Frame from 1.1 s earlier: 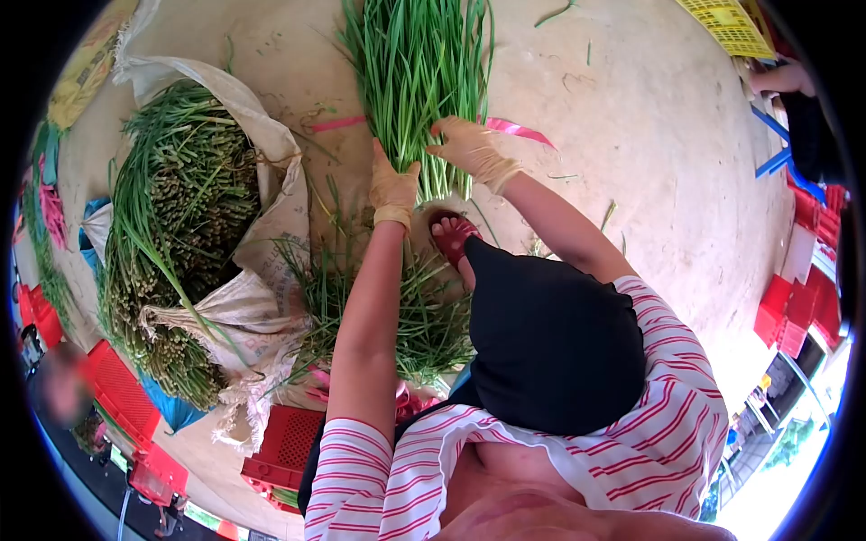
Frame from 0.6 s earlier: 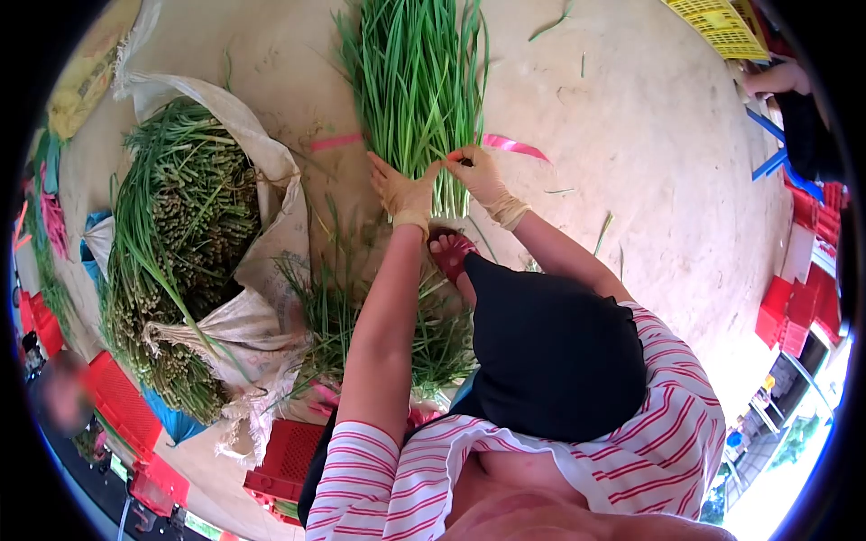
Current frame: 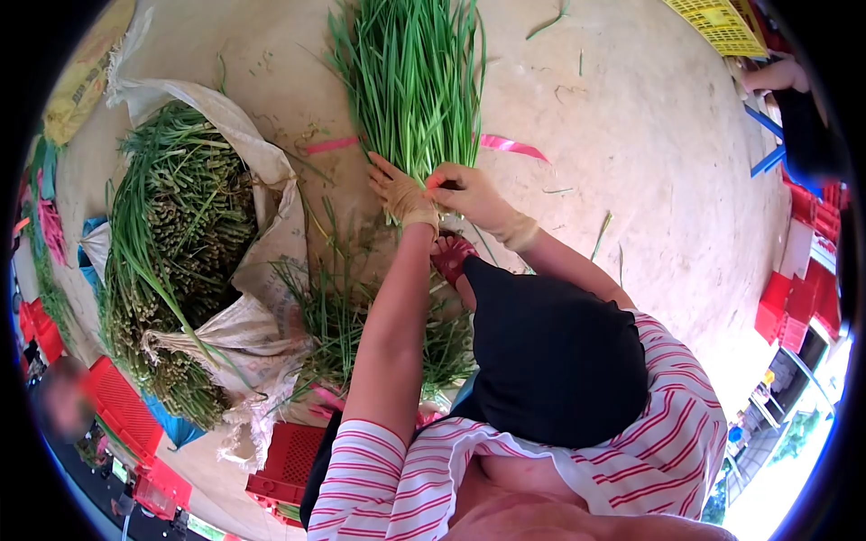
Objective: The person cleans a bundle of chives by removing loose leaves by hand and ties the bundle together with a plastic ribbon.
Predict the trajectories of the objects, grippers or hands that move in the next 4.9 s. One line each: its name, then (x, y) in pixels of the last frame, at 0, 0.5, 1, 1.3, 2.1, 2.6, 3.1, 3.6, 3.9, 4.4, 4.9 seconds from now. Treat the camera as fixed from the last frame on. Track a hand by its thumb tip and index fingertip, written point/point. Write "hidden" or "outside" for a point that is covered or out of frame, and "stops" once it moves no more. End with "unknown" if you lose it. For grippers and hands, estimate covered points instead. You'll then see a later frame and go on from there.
pale loose chive leaf: hidden hidden (498, 170) (447, 193) (383, 175) (535, 250) stops
thin green chive leaf: hidden hidden hidden hidden hidden hidden (400, 119) (426, 152) (588, 95) stops
left hand: (436, 178)/(370, 157) (416, 192)/(370, 156) (421, 170)/(367, 147) (390, 179)/(358, 163) (396, 183)/(375, 174) (389, 178)/(371, 167) (373, 178)/(365, 172) (413, 181)/(358, 158) (367, 168)/(333, 149) (316, 161)/(316, 155) (431, 176)/(389, 126)
right hand: (433, 195)/(431, 187) (414, 139)/(422, 146) (428, 171)/(432, 178) (425, 170)/(418, 162) (414, 224)/(418, 218) (531, 220)/(534, 212) (397, 155)/(409, 147) (438, 158)/(437, 161) (512, 149)/(521, 131) (514, 138)/(518, 135) (449, 153)/(447, 142)

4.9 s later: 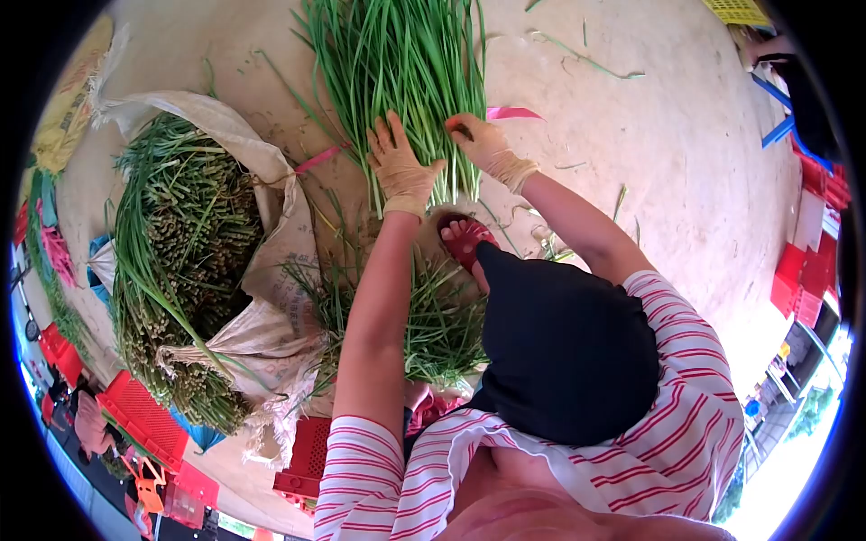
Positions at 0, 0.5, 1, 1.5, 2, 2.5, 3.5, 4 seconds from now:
pink plastic ribbon: (499, 112) (499, 112) (499, 112) (502, 116) (508, 127) stops
long single chive stalk: (180, 321) (180, 321) (180, 321) (180, 321) (180, 321) (180, 321) (392, 460) outside
thin wilted chive leaf: hidden (515, 86) (513, 66) hidden hidden hidden hidden hidden
left hand: (438, 160)/(388, 111) (419, 156)/(382, 116) (394, 140)/(339, 135) (406, 284)/(366, 261) (422, 318)/(377, 305) (290, 445)/(241, 442) unknown
right hand: (455, 134)/(451, 123) (434, 133)/(436, 127) (496, 131)/(499, 131) (525, 120)/(530, 107) (494, 149)/(493, 129) (234, 386)/(188, 395) unknown

